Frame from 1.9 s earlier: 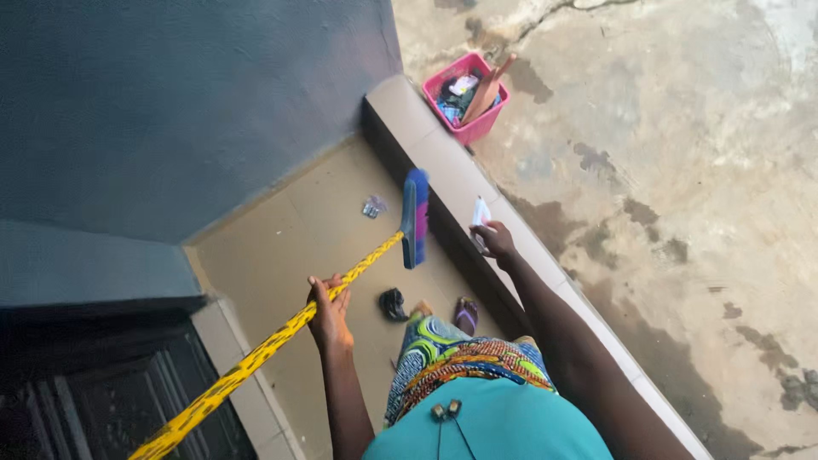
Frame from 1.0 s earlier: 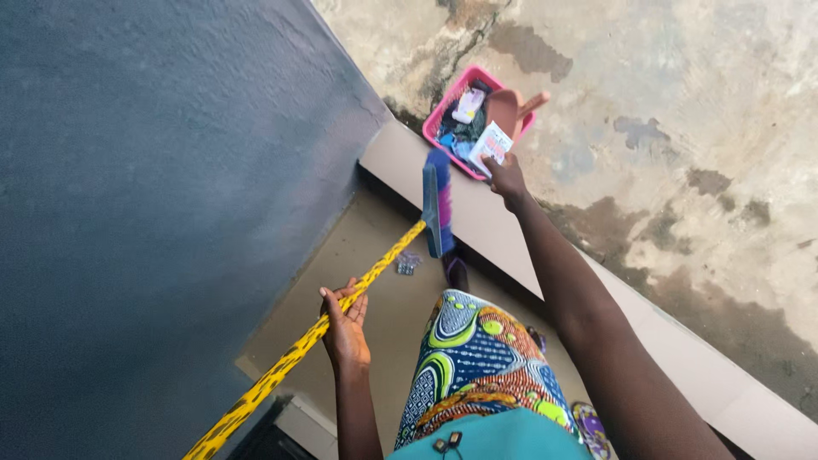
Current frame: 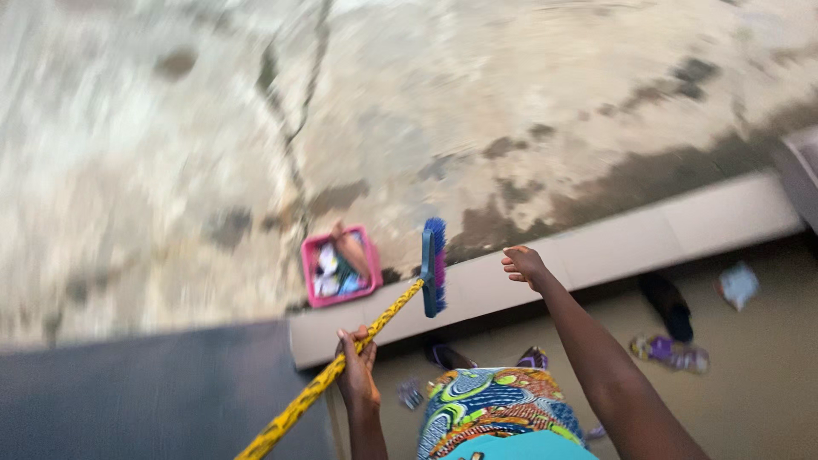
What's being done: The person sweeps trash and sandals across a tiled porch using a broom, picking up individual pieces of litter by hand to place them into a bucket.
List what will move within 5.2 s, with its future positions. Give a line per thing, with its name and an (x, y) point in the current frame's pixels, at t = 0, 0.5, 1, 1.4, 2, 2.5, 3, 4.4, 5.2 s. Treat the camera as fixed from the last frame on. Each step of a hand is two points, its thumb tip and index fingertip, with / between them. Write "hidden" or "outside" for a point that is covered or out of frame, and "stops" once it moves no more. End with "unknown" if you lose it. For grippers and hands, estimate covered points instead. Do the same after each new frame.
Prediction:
broom with yellow patterned handle and blue head: (362, 342) (515, 275) (738, 268) outside outside outside outside outside outside
left hand: (339, 335)/(361, 335) (486, 261)/(504, 272) (726, 232)/(728, 256) outside outside outside outside outside outside
right hand: (502, 246)/(501, 249) (707, 272)/(691, 267) outside outside outside outside outside outside outside

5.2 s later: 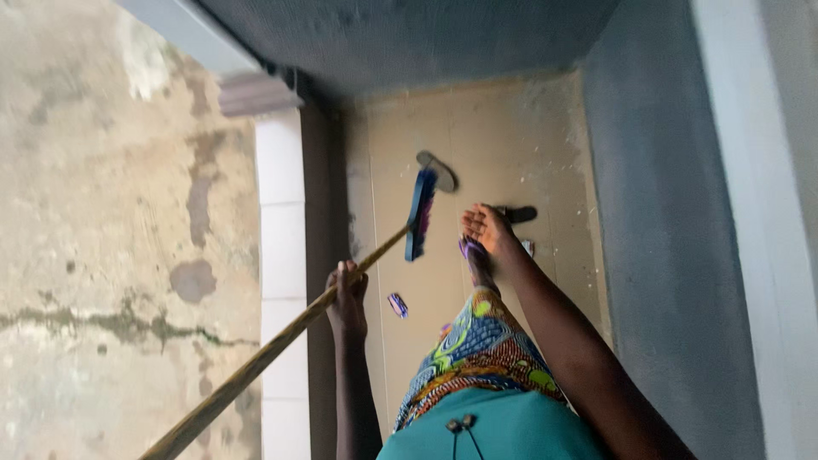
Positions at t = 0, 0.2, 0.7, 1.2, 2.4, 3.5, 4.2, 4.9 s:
broom with yellow patterned handle and blue head: (343, 284) (356, 251) (361, 224) (364, 216) (334, 182) (428, 209) (442, 163) (451, 158)
dark slide sandal with checkered strap and grey sole: (438, 171) (438, 171) (438, 171) (438, 171) (450, 178) (470, 228) (462, 183) (475, 189)
left hand: (339, 271)/(349, 273) (349, 240)/(361, 243) (351, 215)/(361, 217) (354, 217)/(359, 222) (278, 188)/(313, 201) (384, 191)/(400, 208) (423, 154)/(434, 174) (433, 149)/(443, 168)
right hand: (478, 206)/(468, 211) (472, 190)/(465, 197) (458, 187)/(455, 193) (456, 193)/(460, 197) (450, 188)/(451, 187) (467, 234)/(470, 239) (466, 193)/(467, 194) (479, 193)/(480, 194)

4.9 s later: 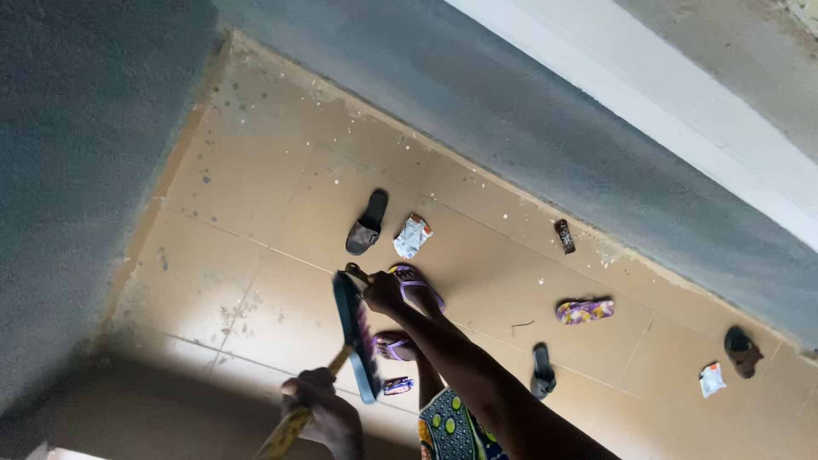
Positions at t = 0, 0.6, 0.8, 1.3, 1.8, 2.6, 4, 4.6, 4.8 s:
broom with yellow patterned handle and blue head: (327, 373) (394, 338) (376, 331) (304, 373) outside outside outside outside outside
dark slide sandal with checkered strap and grey sole: (358, 276) (389, 272) (388, 266) (349, 273) (337, 305) (320, 333) outside outside outside
left hand: (285, 388)/(320, 395) (356, 334)/(384, 349) (353, 328)/(373, 339) (260, 401)/(294, 401) outside outside outside outside outside
right hand: (367, 286)/(368, 284) (399, 280)/(398, 278) (402, 278)/(403, 276) (359, 284)/(360, 283) (348, 315)/(352, 307) (330, 341)/(328, 330) outside outside outside

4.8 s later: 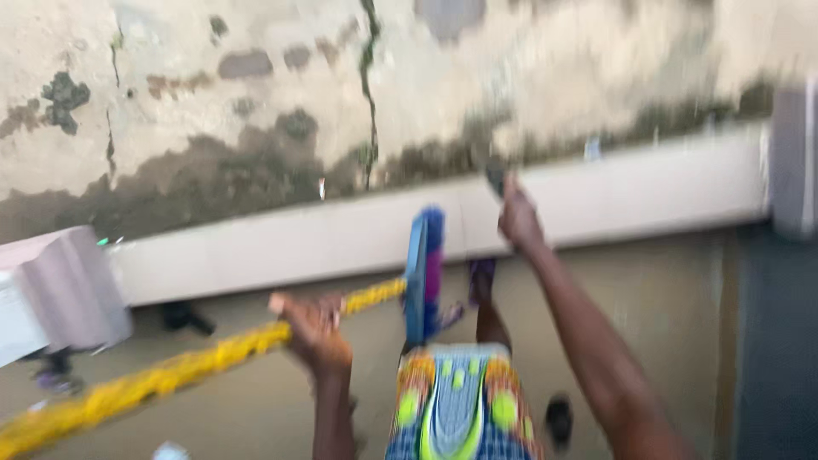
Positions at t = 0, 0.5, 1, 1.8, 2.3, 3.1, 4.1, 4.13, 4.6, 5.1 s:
broom with yellow patterned handle and blue head: (335, 308) (358, 258) (362, 256) (366, 262) (362, 251) (373, 222) (380, 220) stops
dark slide sandal with checkered strap and grey sole: (493, 169) (481, 168) (491, 166) (490, 161) (502, 158) (507, 160) (510, 154) (513, 153) (524, 178) (531, 172)
left hand: (278, 304)/(311, 321) (296, 278)/(336, 286) (299, 279)/(343, 289) (318, 278)/(351, 291) (309, 268)/(343, 278) (332, 234)/(360, 249) (339, 220)/(359, 243) stops
right hand: (511, 210)/(510, 180) (507, 187)/(487, 161) (513, 190)/(486, 182) (520, 160)/(490, 159) (525, 168)/(502, 158) (517, 182)/(505, 169) (508, 176)/(502, 165) (507, 172)/(504, 162) (532, 211)/(537, 173) (535, 216)/(539, 174)

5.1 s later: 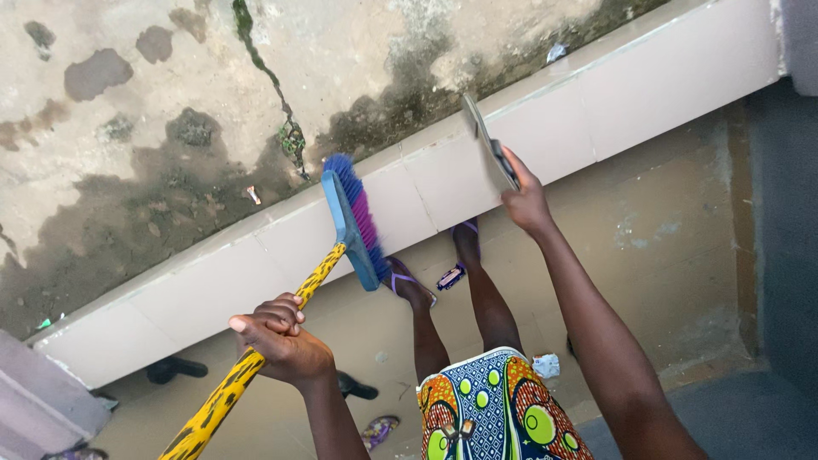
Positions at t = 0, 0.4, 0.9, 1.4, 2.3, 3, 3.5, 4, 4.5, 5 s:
broom with yellow patterned handle and blue head: (295, 304) (298, 303) (289, 299) (285, 305) (290, 301) (290, 296) (287, 301) (277, 313) (236, 418) (194, 444)
dark slide sandal with checkered strap and grey sole: (489, 143) (473, 106) (483, 104) (533, 79) (445, 122) (527, 90) (552, 93) (411, 170) (355, 211) (353, 215)
left hand: (233, 325)/(279, 333) (238, 347)/(284, 345) (230, 338)/(274, 337) (216, 342)/(266, 337) (222, 339)/(270, 340) (230, 338)/(274, 336) (229, 342)/(271, 339) (228, 338)/(273, 344) outside outside
right hand: (507, 196)/(500, 144) (480, 140)/(462, 125) (489, 133)/(481, 113) (521, 117)/(512, 85) (477, 151)/(449, 128) (529, 131)/(521, 97) (545, 134)/(540, 99) (446, 197)/(433, 152) (386, 249)/(354, 227) (395, 261)/(375, 230)

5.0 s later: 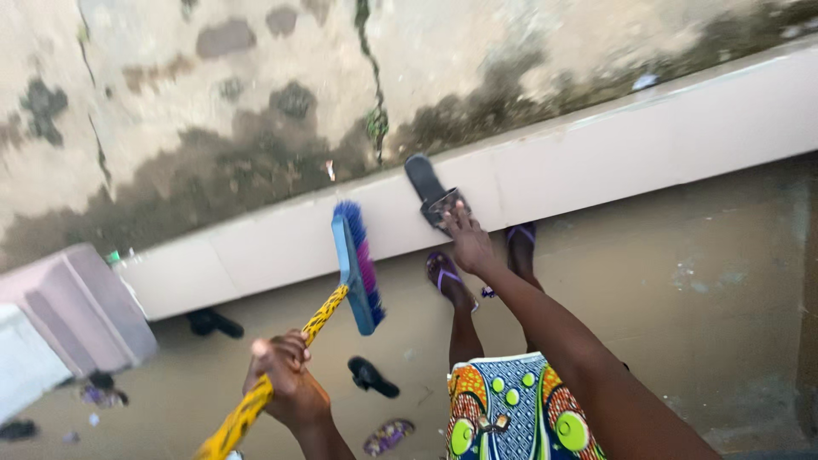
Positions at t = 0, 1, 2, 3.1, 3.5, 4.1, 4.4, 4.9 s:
broom with yellow patterned handle and blue head: (302, 340) (693, 377) outside outside outside outside outside outside
dark slide sandal with checkered strap and grey sole: (435, 194) (444, 209) stops
left hand: (257, 348)/(291, 369) (705, 374)/(689, 360) (746, 369)/(739, 362) (783, 331)/(776, 324) (765, 434)/(760, 422) outside outside outside

